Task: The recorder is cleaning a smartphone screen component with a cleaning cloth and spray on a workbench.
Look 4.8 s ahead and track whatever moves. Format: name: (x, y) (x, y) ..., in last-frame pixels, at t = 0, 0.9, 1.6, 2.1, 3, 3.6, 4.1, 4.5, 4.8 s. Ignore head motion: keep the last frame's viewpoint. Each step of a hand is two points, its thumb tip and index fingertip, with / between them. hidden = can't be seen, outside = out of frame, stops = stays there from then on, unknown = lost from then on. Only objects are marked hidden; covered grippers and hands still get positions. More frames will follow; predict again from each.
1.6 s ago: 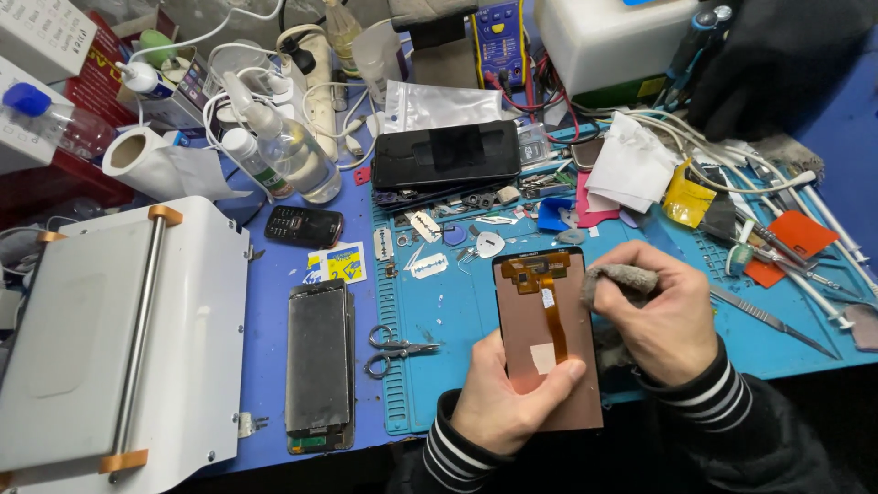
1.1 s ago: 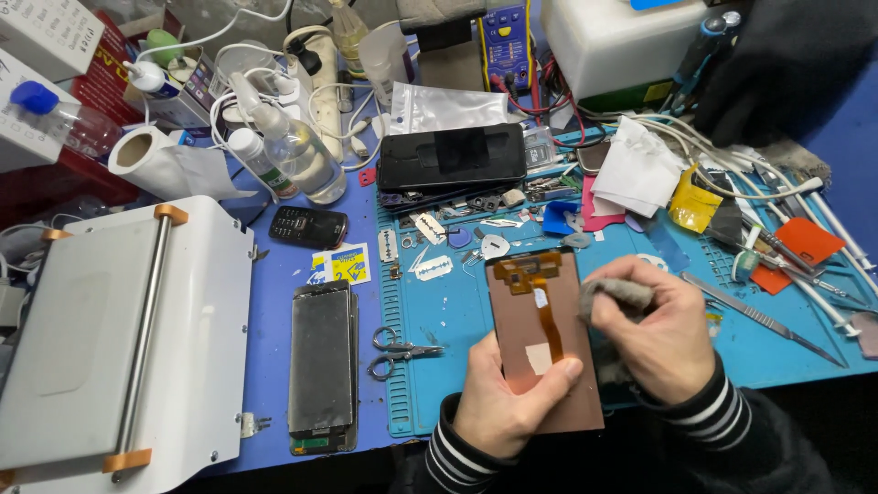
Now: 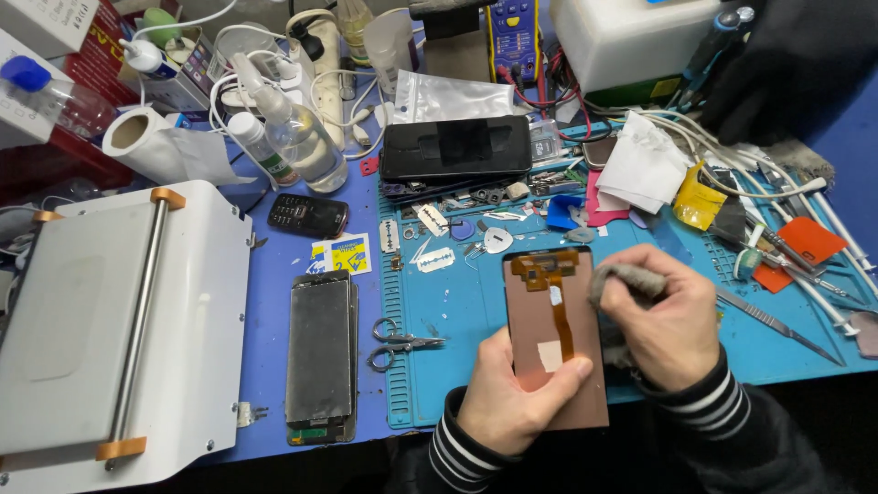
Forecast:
copper-backed smartphone screen: (554, 339) (554, 340) (530, 329) (537, 329) (551, 340) (550, 340) (516, 325) (480, 312) (479, 310)
grey cleaning cloth: (626, 280) (625, 264) (601, 298) (613, 299) (631, 280) (625, 282) (599, 321) (593, 355) (597, 361)
left hand: (577, 356)/(573, 332) (583, 361)/(579, 329) (560, 345)/(557, 324) (568, 347)/(566, 333) (581, 365)/(578, 346) (577, 360)/(573, 338) (545, 339)/(537, 351) (514, 324)/(512, 333) (510, 323)/(508, 325)
right hand: (604, 288)/(593, 283) (608, 264)/(595, 261) (587, 303)/(572, 299) (595, 305)/(583, 301) (612, 287)/(597, 277) (608, 291)/(592, 281) (580, 327)/(571, 316) (575, 358)/(565, 355) (586, 365)/(571, 364)

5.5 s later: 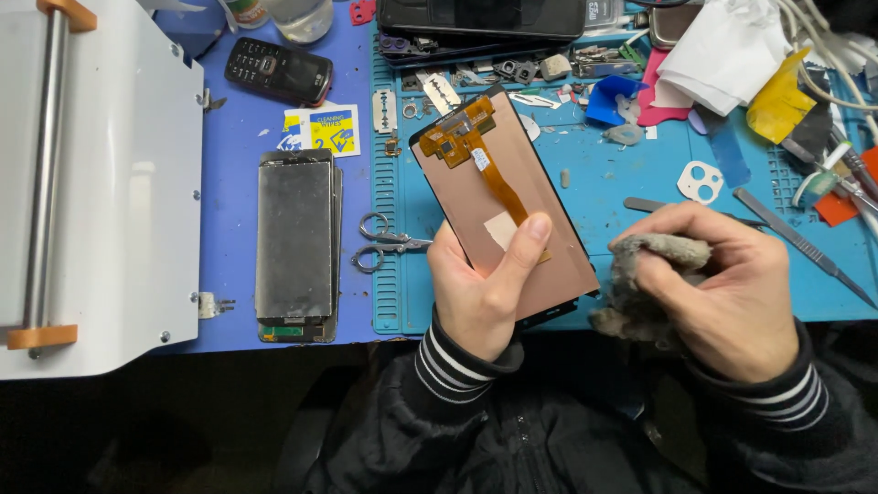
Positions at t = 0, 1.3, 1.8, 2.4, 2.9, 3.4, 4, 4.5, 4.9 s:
copper-backed smartphone screen: (503, 206) (552, 239) (546, 236) (592, 278) (529, 225) (543, 280) (543, 284) (515, 301) (515, 301)
grey cleaning cloth: (642, 274) (669, 215) (657, 219) (717, 159) (805, 295) (798, 308) (717, 434) (370, 443) (306, 457)
clear spray bottle: (298, 16) (298, 16) (298, 16) (298, 16) (298, 16) (298, 16) (298, 16) (298, 16) outside
left hand: (540, 218)/(539, 220) (609, 274)/(606, 253) (595, 272)/(591, 255) (622, 314)/(609, 296) (577, 262)/(563, 256) (551, 286)/(515, 224) (546, 332)/(545, 294) (431, 440)/(410, 439) (342, 435)/(314, 441)
right hand: (642, 256)/(628, 252) (653, 212)/(638, 201) (636, 220)/(622, 208) (698, 154)/(685, 144) (858, 226)/(842, 207) (842, 242)/(826, 228) (828, 480)/(825, 448) (381, 378)/(350, 341) outside

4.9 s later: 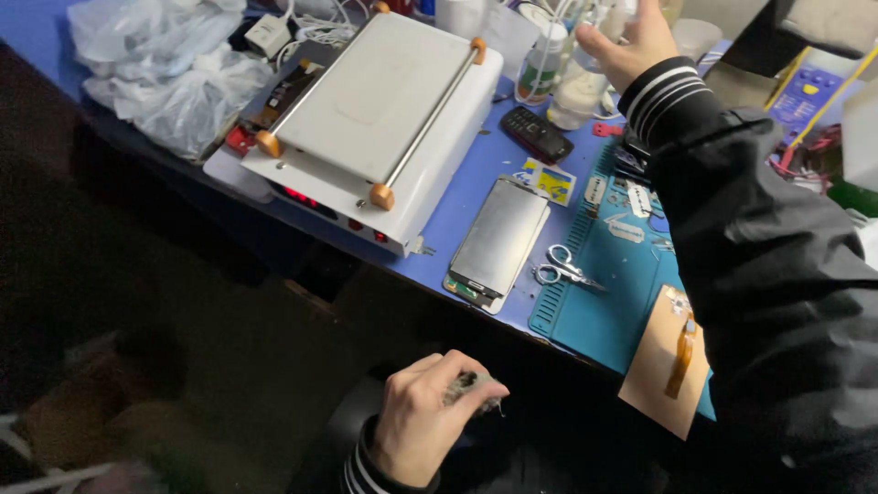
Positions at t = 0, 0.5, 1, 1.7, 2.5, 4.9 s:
grey cleaning cloth: (471, 388) (400, 383) (396, 387) (435, 396) (524, 398) hidden
clear spray bottle: (586, 75) (602, 267) (515, 430) (623, 73) (594, 81) (610, 94)
left hand: (506, 387)/(485, 379) (386, 340)/(373, 387) (350, 340)/(406, 320) (422, 344)/(452, 357) (528, 361)/(538, 374) (676, 469)/(705, 477)
right hand: (579, 29)/outside (600, 197)/(583, 197) (470, 427)/(477, 431) (672, 0)/outside (588, 48)/(623, 19) (844, 458)/(718, 428)

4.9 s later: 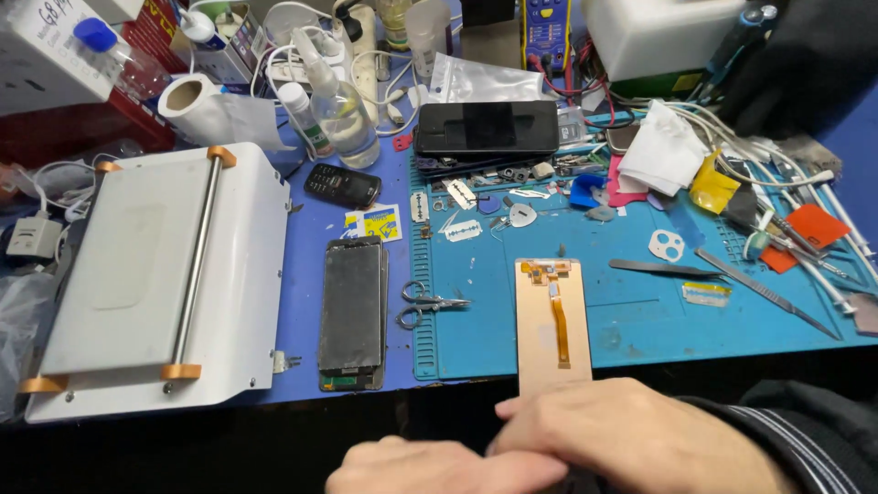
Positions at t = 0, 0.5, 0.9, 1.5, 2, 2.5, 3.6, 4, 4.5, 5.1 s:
copper-backed smartphone screen: (553, 327) (553, 327) (567, 328) (575, 332) (576, 319) (560, 322) (560, 325) (559, 325) (565, 330) (570, 342)
grey cleaning cloth: hidden (748, 400) (733, 332) (714, 320) (670, 303) (625, 310) (623, 317) (623, 324) (642, 296) (645, 292)
left hand: outside/(562, 475) (558, 306)/(490, 269) (609, 315)/(519, 248) (612, 320)/(550, 258) (590, 272)/(578, 252) (569, 277)/(549, 251) (573, 273)/(555, 273) (571, 271)/(548, 271) (578, 279)/(568, 265) (584, 283)/(591, 280)
right hand: outside/(500, 472) (774, 342)/(798, 376) (729, 301)/(724, 323) (704, 290)/(695, 286) (671, 273)/(667, 271) (608, 270)/(607, 270) (602, 280)/(608, 285) (599, 291)/(615, 298) (617, 271)/(609, 266) (623, 281)/(626, 269)

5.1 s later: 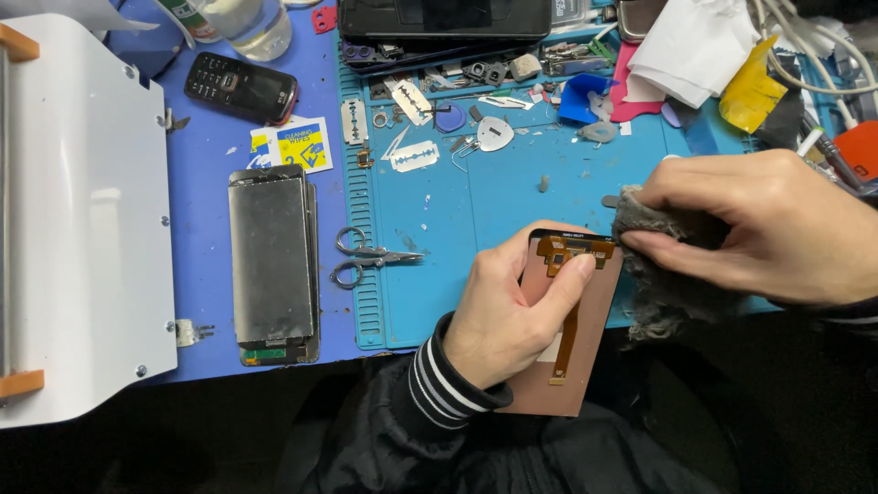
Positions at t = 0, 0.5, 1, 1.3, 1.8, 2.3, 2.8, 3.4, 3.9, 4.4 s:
grey cleaning cloth: (664, 265) (664, 261) (642, 244) (643, 242) (657, 251) (673, 240) (645, 259) (648, 256) (653, 255) (618, 233)
left hand: (588, 258)/(595, 248) (588, 262)/(589, 265) (593, 266)/(575, 278) (593, 265)/(576, 279) (594, 263)/(569, 284) (576, 256)/(572, 265) (586, 263)/(567, 281) (593, 269)/(578, 287) (591, 271)/(576, 286) (588, 269)/(575, 278)
right hand: (636, 248)/(642, 230) (640, 253)/(636, 236) (613, 251)/(603, 227) (612, 254)/(606, 232) (620, 250)/(632, 238) (641, 211)/(648, 205) (599, 245)/(586, 229) (617, 249)/(621, 246) (623, 253)/(635, 242) (592, 248)/(593, 232)

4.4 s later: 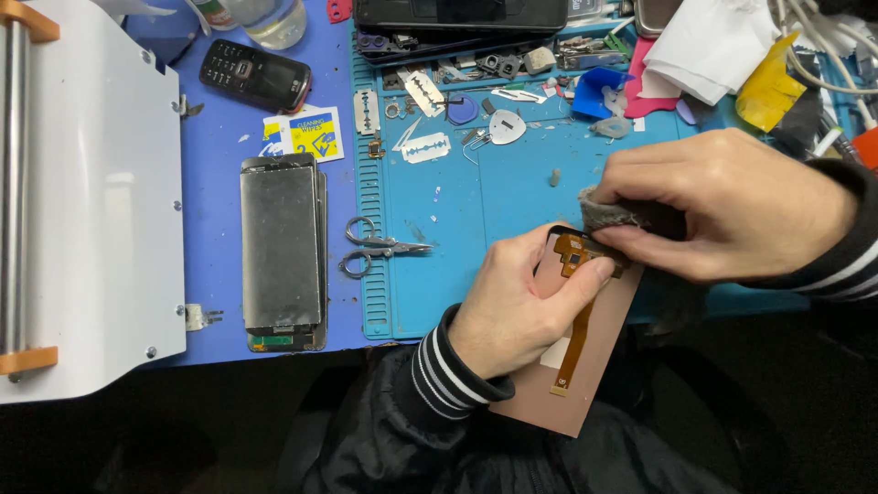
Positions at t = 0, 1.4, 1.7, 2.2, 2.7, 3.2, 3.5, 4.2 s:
copper-backed smartphone screen: (568, 331) (602, 338) (626, 332) (517, 237) (486, 237) (498, 242) (506, 239) (491, 232)
grey cleaning cloth: (637, 226) (657, 233) (726, 237) (657, 268) (644, 289) (624, 289) (633, 270) (654, 266)
left hand: (606, 261)/(591, 270) (648, 281)/(598, 293) (604, 241)/(624, 239) (597, 236)/(587, 200) (544, 217)/(534, 173) (581, 237)/(577, 222) (593, 236)/(587, 218) (578, 227)/(569, 206)
right hand: (609, 240)/(611, 225) (613, 248)/(646, 264) (680, 253)/(695, 266) (640, 228)/(632, 244) (656, 238)/(658, 242) (618, 251)/(629, 254) (635, 218)/(641, 220) (626, 230)/(632, 204)

